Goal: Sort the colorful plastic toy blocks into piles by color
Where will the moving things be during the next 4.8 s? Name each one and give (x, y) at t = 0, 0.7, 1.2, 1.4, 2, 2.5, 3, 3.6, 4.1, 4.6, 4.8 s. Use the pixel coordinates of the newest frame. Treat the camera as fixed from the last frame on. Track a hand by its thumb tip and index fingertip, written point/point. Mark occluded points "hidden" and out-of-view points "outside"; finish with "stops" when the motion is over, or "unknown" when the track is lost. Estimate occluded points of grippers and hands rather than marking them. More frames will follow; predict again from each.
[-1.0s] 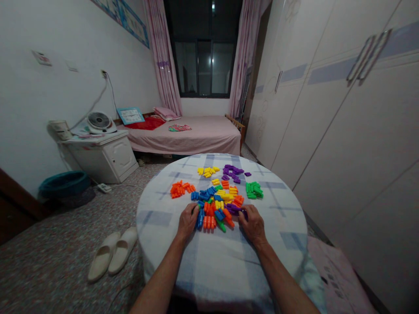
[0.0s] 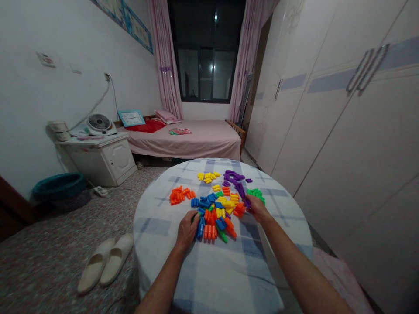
purple block piece: (242, 194) (231, 187) (231, 187) hidden hidden hidden hidden hidden hidden hidden hidden
small green block: (219, 194) (219, 194) (219, 194) (219, 194) (219, 194) (219, 194) (219, 194) (219, 194) (222, 193) (253, 194) hidden
right hand: (244, 196)/(242, 201) (243, 219)/(243, 214) (235, 186)/(234, 183) (231, 193)/(229, 190) (233, 191)/(230, 189) (229, 191)/(232, 184) (235, 181)/(238, 175) (221, 197)/(220, 194) (222, 196)/(221, 194) (254, 193)/(252, 190) (249, 200)/(246, 196)

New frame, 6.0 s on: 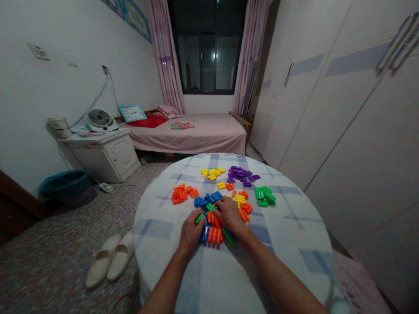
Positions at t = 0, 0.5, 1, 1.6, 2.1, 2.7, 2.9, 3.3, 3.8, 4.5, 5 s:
short green block: (211, 208) (210, 208) (249, 199) (258, 208) stops
long green block piece: (229, 238) (229, 238) (229, 238) (229, 238) (227, 232) (226, 229) (235, 214) (266, 208) stops
orange and blue block piece: (237, 233) (237, 233) (237, 233) hidden hidden hidden (244, 220) (255, 223) stops
green toy block: (200, 218) (199, 219) (199, 218) (199, 218) (199, 218) (199, 218) (199, 218) (200, 218) (199, 221) (192, 220) (192, 224)
left hand: (204, 217)/(207, 213) (204, 217)/(207, 213) (204, 217)/(206, 214) (204, 217)/(206, 214) (204, 217)/(207, 214) (205, 217)/(206, 214) (205, 217)/(206, 214) (205, 217)/(206, 214) (195, 212)/(200, 209) (201, 213)/(202, 212) (198, 214)/(201, 213)
right hand: (213, 210)/(215, 207) (212, 209)/(214, 207) (250, 199)/(249, 198) (232, 225)/(231, 222) (229, 227)/(226, 226) (228, 234)/(222, 226) (238, 218)/(234, 212) (266, 210)/(266, 203) (259, 213)/(254, 211) (257, 212)/(252, 211) (255, 212)/(251, 211)

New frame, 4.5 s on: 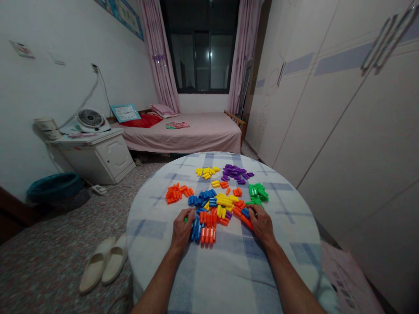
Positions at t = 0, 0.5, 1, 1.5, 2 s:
green toy block: (186, 219) (186, 223) (193, 231) (239, 204) (266, 207)
left hand: (194, 212)/(196, 210) (191, 212)/(195, 211) (191, 217)/(190, 202) (191, 212)/(197, 207) (189, 212)/(197, 211)
right hand: (250, 209)/(246, 208) (248, 209)/(244, 208) (191, 234)/(186, 226) (239, 203)/(239, 201) (265, 206)/(265, 201)

